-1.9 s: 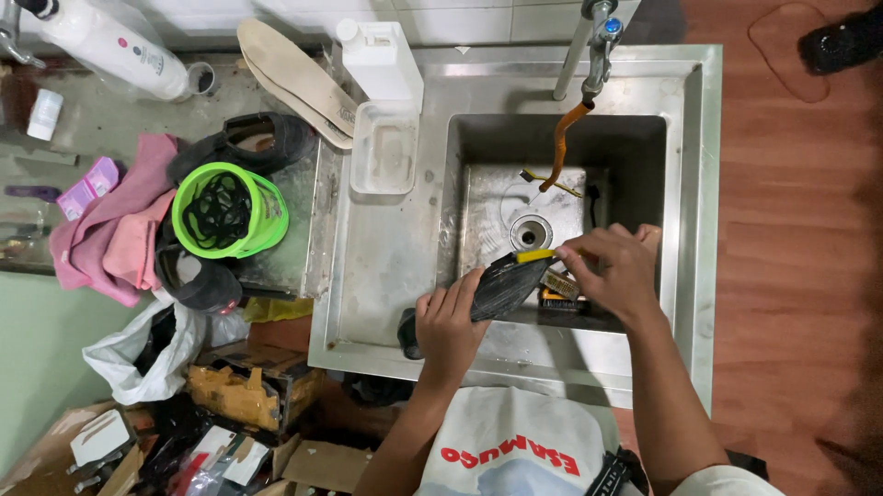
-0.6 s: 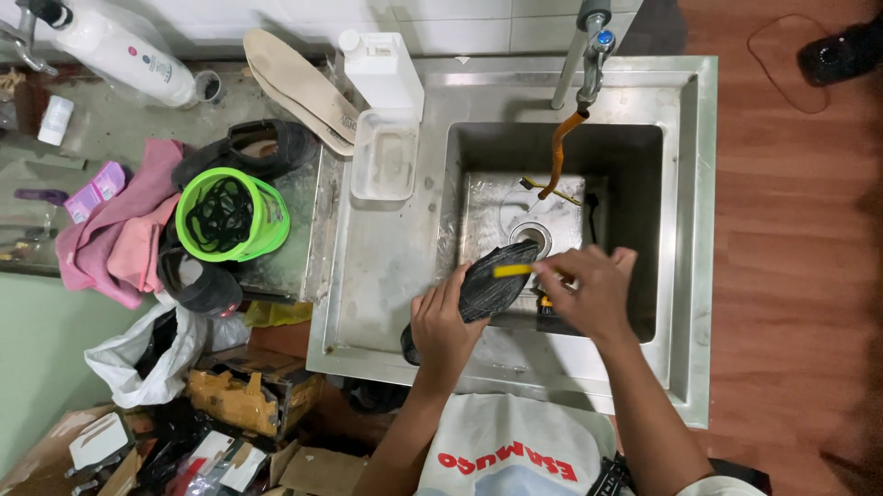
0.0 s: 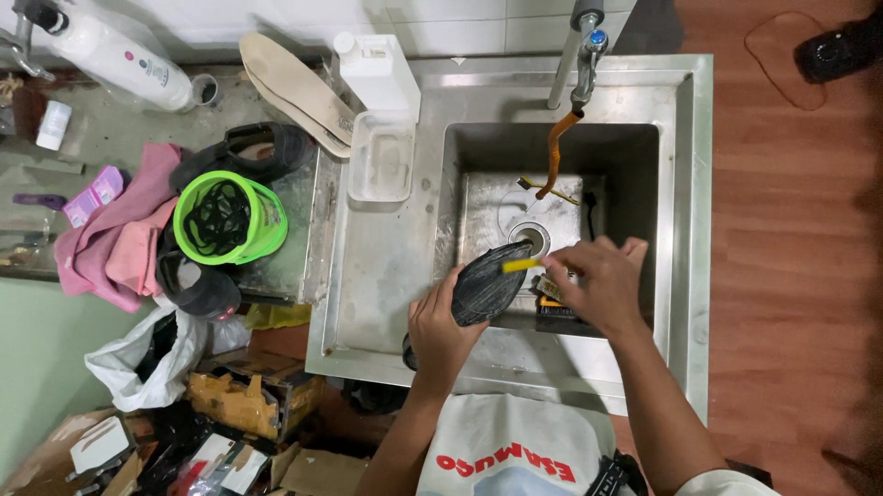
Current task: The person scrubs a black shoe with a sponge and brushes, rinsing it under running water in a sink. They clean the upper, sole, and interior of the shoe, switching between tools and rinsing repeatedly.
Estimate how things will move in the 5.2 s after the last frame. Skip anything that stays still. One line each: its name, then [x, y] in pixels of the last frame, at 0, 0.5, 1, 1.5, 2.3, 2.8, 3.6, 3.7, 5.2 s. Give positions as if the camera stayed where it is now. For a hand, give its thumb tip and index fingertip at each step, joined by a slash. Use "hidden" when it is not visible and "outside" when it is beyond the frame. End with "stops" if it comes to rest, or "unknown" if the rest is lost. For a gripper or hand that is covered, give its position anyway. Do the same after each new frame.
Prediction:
yellow long-handled brush: [552, 260] [570, 259] [557, 284] [558, 280] [553, 269] [536, 276] [547, 296] [552, 291] [529, 271]
left hand: [482, 313]/[461, 263] [487, 318]/[464, 265] [490, 323]/[469, 265] [491, 327]/[469, 268] [497, 321]/[479, 263] [495, 326]/[483, 267] [497, 324]/[478, 266] [493, 326]/[477, 266] [481, 310]/[459, 271]
right hand: [544, 263]/[548, 267] [565, 257]/[571, 262] [547, 288]/[559, 291] [548, 279]/[559, 284] [538, 268]/[548, 274] [516, 280]/[531, 285] [529, 303]/[548, 306] [536, 293]/[554, 299] [506, 275]/[522, 282]

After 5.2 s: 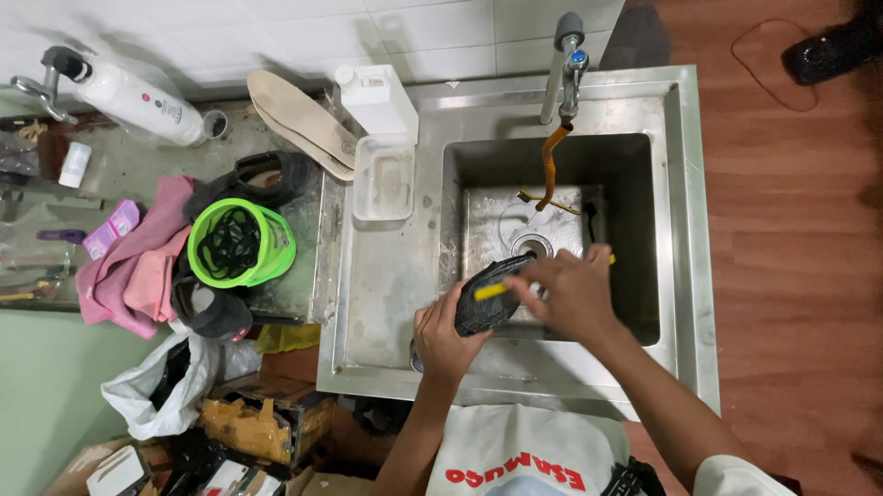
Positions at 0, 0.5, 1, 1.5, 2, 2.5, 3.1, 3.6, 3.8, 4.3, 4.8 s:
black pointed shoe: [483, 300] [479, 300] [405, 288] [390, 311] [419, 297] [487, 261] [488, 286] [490, 291] stops
yellow long-handled brush: [531, 278] [533, 274] [514, 238] [545, 248] [549, 242] [564, 208] [583, 219] [599, 208] [601, 200] [606, 182] [608, 192]
left hand: [487, 320]/[463, 282] [484, 318]/[457, 276] [416, 317]/[373, 282] [410, 329]/[364, 303] [446, 307]/[390, 292] [509, 257]/[475, 254] [506, 283]/[478, 276] [511, 286]/[474, 287] stops
right hand: [509, 283]/[525, 289] [518, 275]/[531, 280] [523, 230]/[530, 237] [546, 253]/[540, 249] [553, 244]/[542, 237] [547, 214]/[550, 203] [568, 230]/[558, 228] [585, 229]/[571, 207] [589, 222]/[571, 205] [586, 207]/[564, 202] [587, 218]/[563, 216]

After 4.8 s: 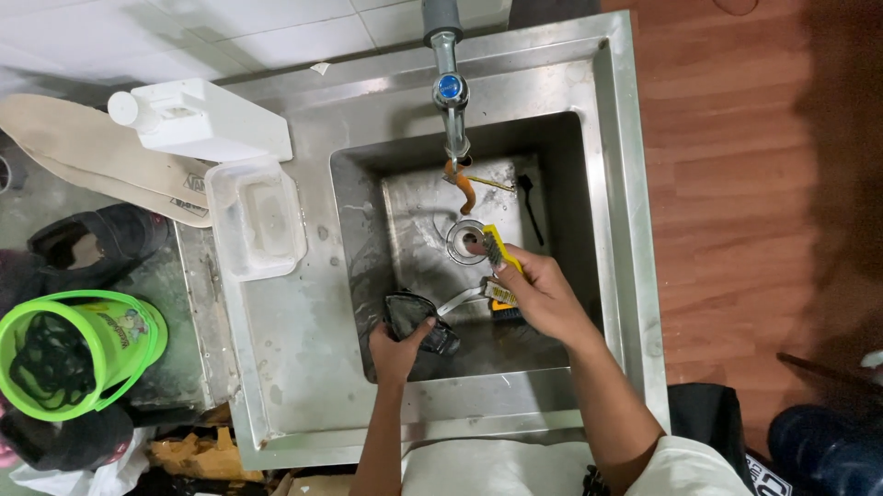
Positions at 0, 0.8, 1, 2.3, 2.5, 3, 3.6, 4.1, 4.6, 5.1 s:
black pointed shoe: [415, 321] [413, 320] [413, 320] [404, 337] [404, 339] [420, 289] [419, 286] [415, 289] [408, 290] [374, 339]
yellow long-handled brush: [513, 265] [542, 317] [542, 318] [412, 238] stops
yellow long-handled brush: [483, 180] [483, 180] [483, 180] [474, 221] [485, 232] [483, 202] [470, 262] [458, 280] [491, 272] [445, 324]
orange faucet hose: [465, 187] [465, 187] [465, 187] [465, 187] [465, 187] [459, 169] [467, 206] [463, 204] [476, 186] [445, 169]
left hand: [433, 320]/[396, 312] [432, 321]/[396, 312] [432, 320]/[397, 312] [420, 330]/[403, 329] [414, 332]/[393, 334] [418, 287]/[400, 276] [410, 284]/[393, 279] [407, 286]/[390, 281] [400, 291]/[386, 283] [310, 314]/[335, 297]
right hand: [501, 261]/[472, 264] [526, 330]/[492, 367] [523, 335]/[493, 374] [469, 224]/[479, 222] [485, 235]/[489, 233] [459, 204]/[465, 194] [445, 260]/[448, 265] [434, 259]/[437, 264] [475, 247]/[481, 248] [435, 361]/[420, 320]

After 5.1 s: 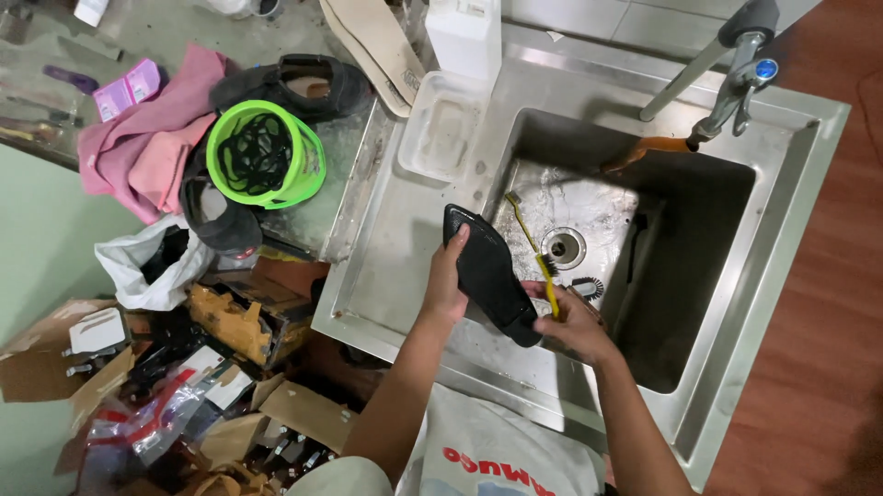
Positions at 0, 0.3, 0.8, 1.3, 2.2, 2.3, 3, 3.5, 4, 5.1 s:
black pointed shoe: [490, 276] [505, 244] [439, 233] [450, 244] [468, 247] [465, 245] [460, 240] [464, 260] [463, 264] [463, 268]
yellow long-handled brush: [552, 295] [529, 286] [465, 295] [465, 294] [481, 266] [456, 293] [461, 306] [524, 283] [552, 270] [522, 269]
left hand: [466, 224]/[473, 226] [480, 277]/[454, 223] [445, 313]/[403, 250] [429, 314]/[385, 274] [435, 314]/[387, 289] [434, 312]/[385, 288] [429, 309]/[381, 283] [428, 315]/[399, 288] [426, 319]/[398, 292] [411, 315]/[396, 278]
right hand: [534, 319]/[526, 283] [505, 303]/[515, 270] [461, 310]/[465, 279] [459, 302]/[450, 292] [459, 284]/[460, 290] [450, 295]/[454, 299] [462, 304]/[456, 302] [513, 291]/[506, 280] [535, 275]/[529, 266] [517, 264]/[513, 252]

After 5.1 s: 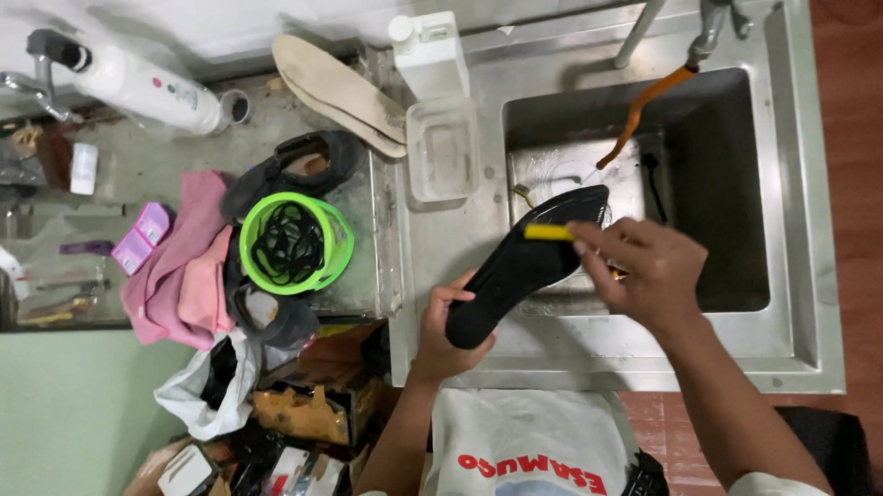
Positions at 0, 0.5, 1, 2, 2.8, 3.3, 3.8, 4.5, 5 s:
black pointed shoe: [527, 262] [531, 238] [535, 253] [536, 246] [542, 254] [540, 254] [508, 250] [499, 254] [511, 264]
yellow long-handled brush: [590, 237] [538, 311] [545, 287] [543, 330] [547, 311] [548, 294] [658, 239] [580, 328] [575, 341]
left hand: [496, 326]/[468, 297] [510, 319]/[478, 286] [513, 328]/[484, 296] [509, 324]/[478, 293] [509, 329]/[481, 298] [509, 330]/[480, 298] [486, 318]/[466, 287] [460, 309]/[468, 284] [452, 305]/[498, 305]
right hand: [583, 235]/[575, 226] [526, 319]/[521, 318] [524, 318]/[509, 307] [527, 335]/[514, 327] [516, 335]/[506, 324] [517, 324]/[506, 311] [647, 240]/[645, 226] [573, 340]/[571, 333] [592, 278]/[612, 244]

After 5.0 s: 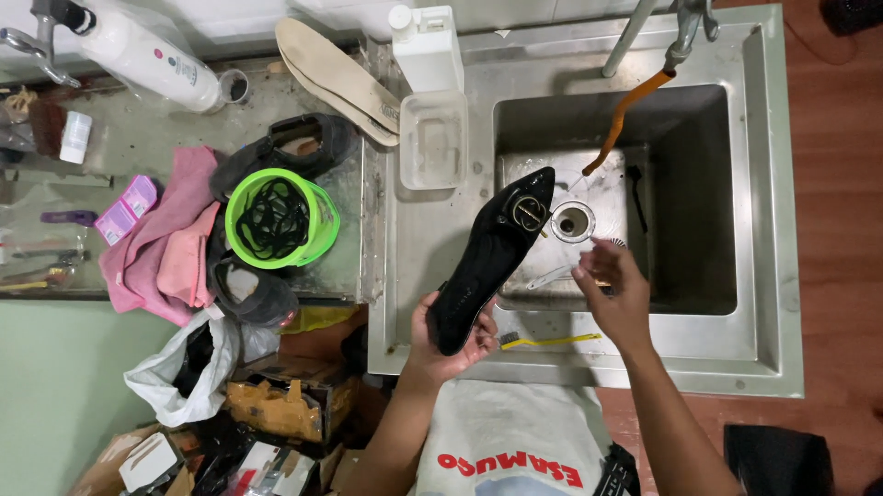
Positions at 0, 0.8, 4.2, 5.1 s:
black pointed shoe: [494, 256] [539, 249] [469, 263] [449, 299]
wooden block brush: [612, 270] [612, 270] [599, 265] [455, 148]
left hand: [435, 292]/[479, 295] [566, 278]/[552, 263] [467, 322]/[472, 274] [492, 303]/[483, 287]
right hand: [571, 274]/[592, 242] [576, 245]/[609, 205] [605, 279]/[608, 251] [471, 169]/[460, 138]

